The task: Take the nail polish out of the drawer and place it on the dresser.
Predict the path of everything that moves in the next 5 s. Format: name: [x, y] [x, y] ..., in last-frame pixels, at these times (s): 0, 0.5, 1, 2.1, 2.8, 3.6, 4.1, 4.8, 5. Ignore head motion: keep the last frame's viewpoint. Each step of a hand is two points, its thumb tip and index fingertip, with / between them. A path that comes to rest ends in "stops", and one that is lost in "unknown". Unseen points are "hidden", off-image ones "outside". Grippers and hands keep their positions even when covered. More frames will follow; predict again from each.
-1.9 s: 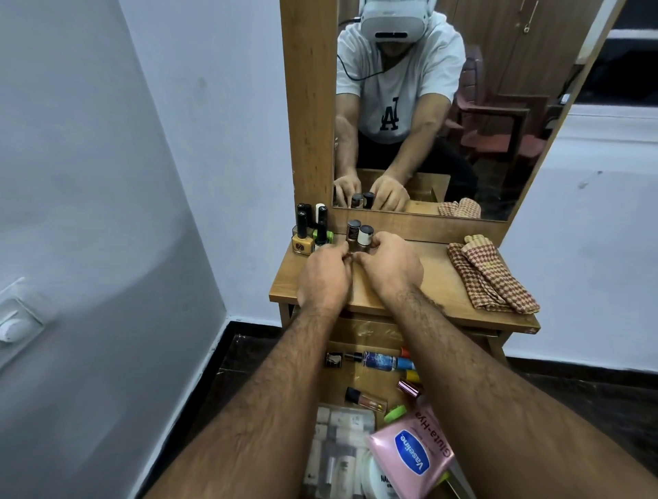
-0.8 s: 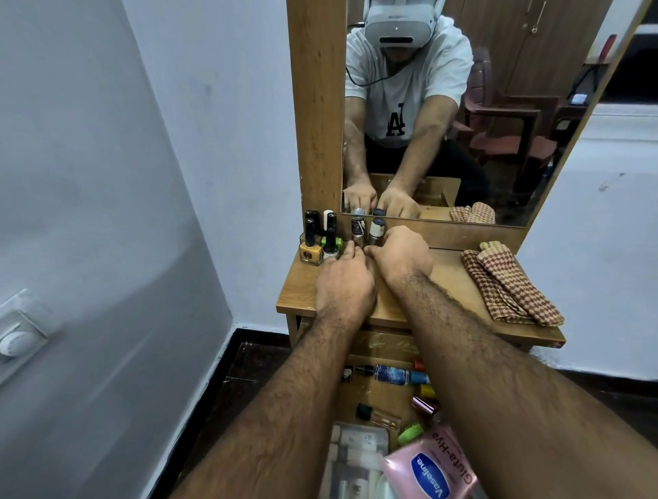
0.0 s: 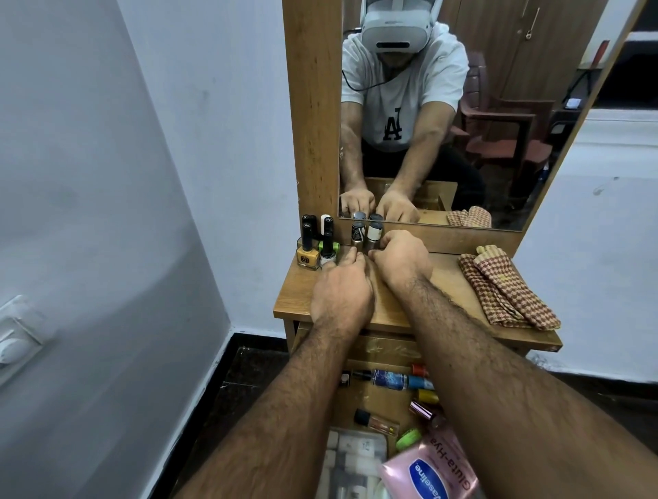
glitter nail polish with black printed cap: [345, 379] [345, 379] [345, 379] [345, 379] [352, 388] [362, 373] [357, 370] [378, 331] [365, 288]
blue nail polish bottle: [387, 380] [387, 380] [387, 380] [387, 380] [387, 380] [386, 380] [384, 386] [415, 336] [406, 297]
left hand: [365, 266]/[360, 246] [363, 265]/[360, 250] [368, 355]/[372, 335] [380, 424]/[381, 414] [343, 374]/[355, 349] [364, 360]/[356, 346] [359, 365]/[352, 354] [375, 328]/[365, 299] [366, 289]/[355, 263]
right hand: [371, 248]/[379, 247] [378, 251]/[380, 247] [429, 348]/[427, 346] [422, 386]/[415, 389] [419, 383]/[409, 387] [398, 399]/[376, 361] [392, 391]/[388, 378] [415, 354]/[421, 344] [403, 311]/[410, 304]

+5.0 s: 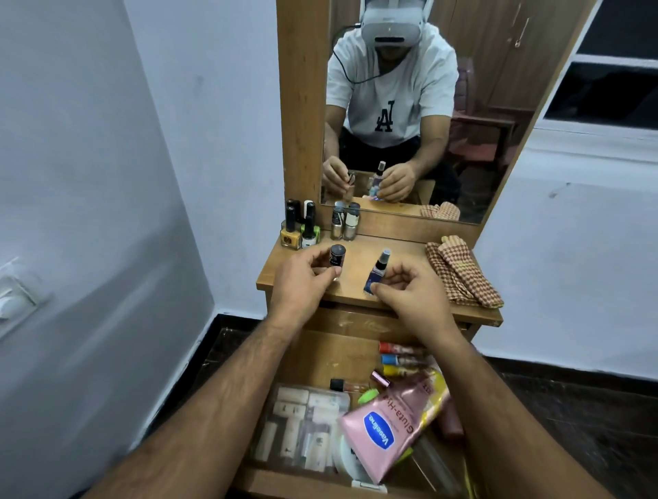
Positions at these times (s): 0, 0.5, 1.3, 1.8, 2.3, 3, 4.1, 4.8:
glitter nail polish with black printed cap: [336, 260] [340, 236] [337, 227] stops
blue nail polish bottle: [375, 276] [353, 237] [351, 232] stops
pink Vaseline tube: [400, 418] [400, 418] [400, 418] [400, 418] [400, 418] [400, 418] [395, 417] [360, 396]
left hand: [340, 267]/[332, 244] [337, 244]/[330, 226] [333, 241]/[329, 237] [337, 242]/[334, 232] [340, 244]/[340, 236] [340, 244]/[339, 235] [352, 368]/[358, 362] [349, 345]/[349, 345]
right hand: [371, 287]/[377, 280] [352, 246]/[358, 245] [355, 239]/[359, 233] [354, 240]/[356, 237] [354, 237]/[354, 240] [353, 237]/[355, 242] [420, 414]/[393, 382] [359, 427]/[385, 401]

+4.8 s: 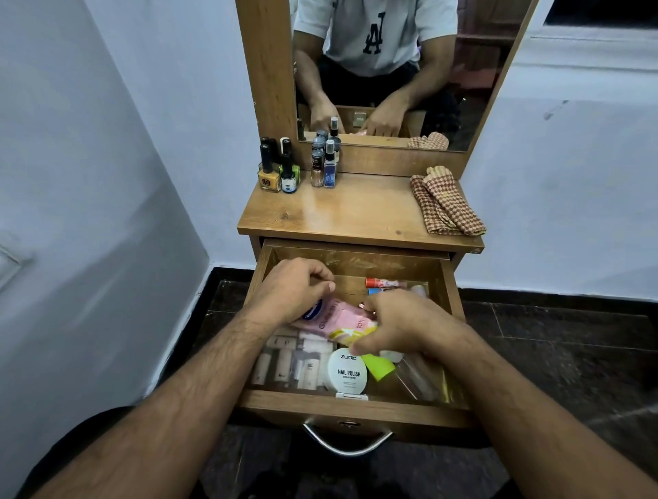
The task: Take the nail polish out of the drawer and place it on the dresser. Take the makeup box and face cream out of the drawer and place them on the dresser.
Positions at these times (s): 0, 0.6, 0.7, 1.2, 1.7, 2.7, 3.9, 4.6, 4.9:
pink Vaseline tube: [340, 322] [379, 307] [381, 304] [375, 307] [349, 298] stops
clear plastic makeup box: [293, 361] [293, 361] [293, 361] [296, 359] [295, 355] [298, 216] [279, 207] stops
left hand: [334, 281]/[334, 281] [317, 270]/[323, 266] [317, 287]/[322, 286] [316, 339]/[318, 321] [319, 333]/[319, 321] [267, 218]/[267, 234] [255, 220]/[247, 220] [255, 205]/[252, 208] [351, 319]/[337, 324]
right hand: [344, 352]/[369, 328] [388, 334]/[403, 313] [388, 329]/[404, 308] [369, 303]/[388, 280] [336, 313]/[341, 304] [325, 235]/[334, 230] [309, 231]/[320, 203] [328, 228]/[339, 203] [370, 305]/[364, 306]

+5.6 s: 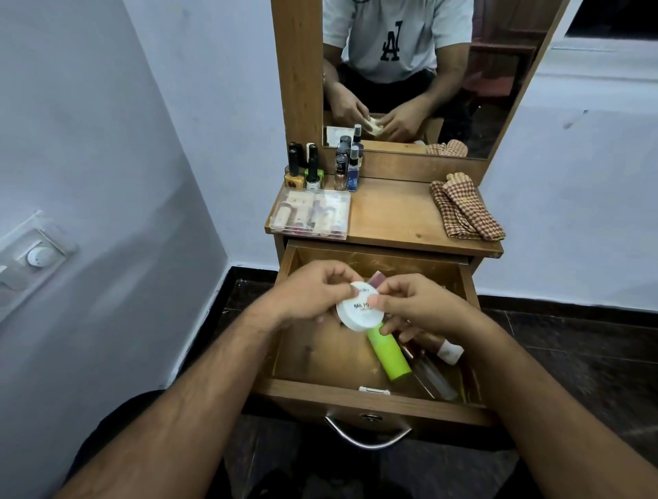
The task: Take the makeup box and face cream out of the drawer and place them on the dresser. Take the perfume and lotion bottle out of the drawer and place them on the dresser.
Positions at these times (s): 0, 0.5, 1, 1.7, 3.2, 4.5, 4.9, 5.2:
pink Vaseline tube: [424, 337] [424, 337] [424, 337] [411, 317] [388, 326] [357, 359] stops
round white jar: [360, 306] [336, 219] [312, 198] stops
neon green bottle: [389, 352] [389, 352] [389, 352] [389, 352] [352, 276] [356, 287] [358, 285] [363, 276]
pink glass perfume bottle: hidden hidden hidden hidden hidden [397, 328] [404, 331] [403, 312]
left hand: [355, 287]/[363, 284] [312, 212]/[312, 206] [294, 204]/[290, 188] [380, 286]/[383, 281] [354, 287]/[351, 278] [360, 298]/[355, 278] [363, 296]/[358, 278] [365, 288]/[364, 263]
right hand: [368, 301]/[372, 305] [346, 220]/[355, 215] [326, 205]/[330, 202] [417, 296]/[416, 287] [390, 340]/[393, 327] [398, 332]/[402, 320] [401, 331]/[402, 320] [403, 316]/[405, 301]

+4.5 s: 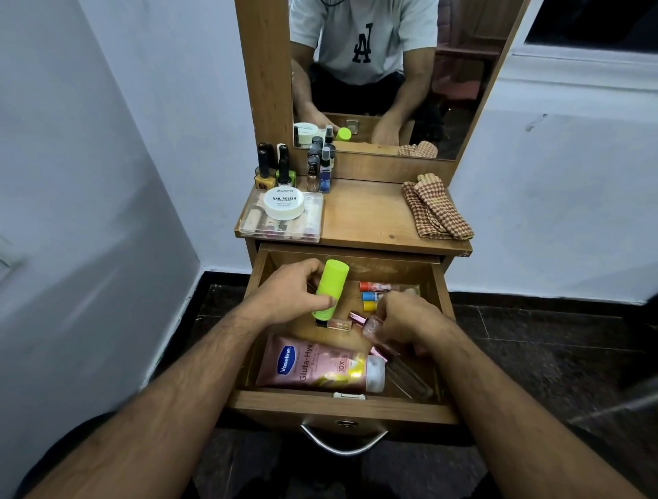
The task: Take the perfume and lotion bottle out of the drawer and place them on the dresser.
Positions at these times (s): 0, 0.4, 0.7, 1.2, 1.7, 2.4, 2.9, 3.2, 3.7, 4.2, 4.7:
neon green bottle: [330, 290] [332, 288] [336, 279] [338, 274] [340, 245] [375, 168] [373, 164] [362, 159] [350, 157] stops
pink glass perfume bottle: [372, 329] [379, 332] [377, 314] [364, 299] [378, 264] [398, 178] [393, 169] [381, 169] [369, 166] stops
left hand: [334, 301]/[329, 281] [337, 299]/[332, 281] [339, 291]/[337, 265] [341, 285]/[342, 261] [349, 257]/[344, 231] [379, 179]/[369, 159] [375, 175]/[366, 160] [359, 174]/[358, 166] [369, 189]/[352, 171] [386, 211]/[388, 193] [319, 310]/[335, 307]
right hand: [373, 333]/[377, 320] [376, 332]/[377, 321] [377, 317]/[379, 302] [365, 296]/[359, 250] [380, 262]/[395, 209] [394, 181]/[406, 169] [395, 172]/[401, 158] [383, 171]/[388, 158] [374, 168]/[377, 155] [394, 179]/[400, 168] [396, 357]/[396, 337]

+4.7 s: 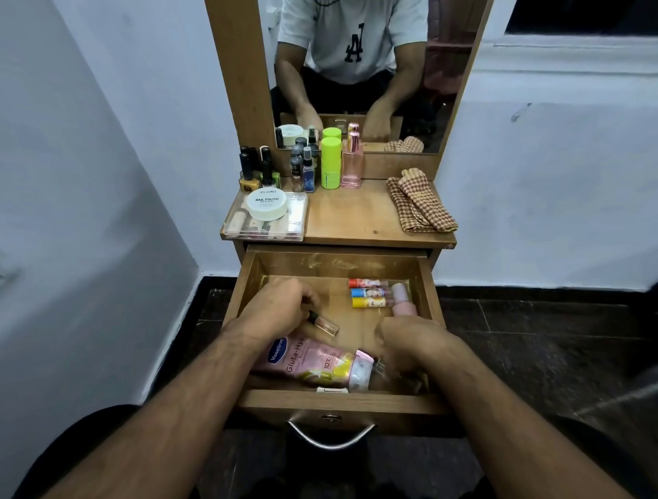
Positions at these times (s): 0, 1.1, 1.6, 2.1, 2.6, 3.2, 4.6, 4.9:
clear perfume bottle with rose metallic cap: [399, 376] [352, 290] [338, 280] [338, 277] [332, 212] [338, 170] [334, 174] [334, 174]
pink lotion bottle with white cap: [403, 306] [403, 306] [401, 306] [399, 306] [385, 209] [356, 170] stops
left hand: [306, 308]/[322, 305] [351, 305]/[350, 283] [339, 293]/[335, 277] [340, 289]/[336, 271] [334, 218]/[327, 196] [331, 180]/[331, 167] [350, 240]/[355, 228] [332, 282]/[340, 270]
right hand: [384, 351]/[385, 332] [354, 301]/[356, 280] [377, 332]/[390, 308] [385, 321]/[400, 290] [373, 230]/[386, 194] [356, 187]/[358, 167] [399, 219]/[395, 214] [382, 294]/[373, 283]

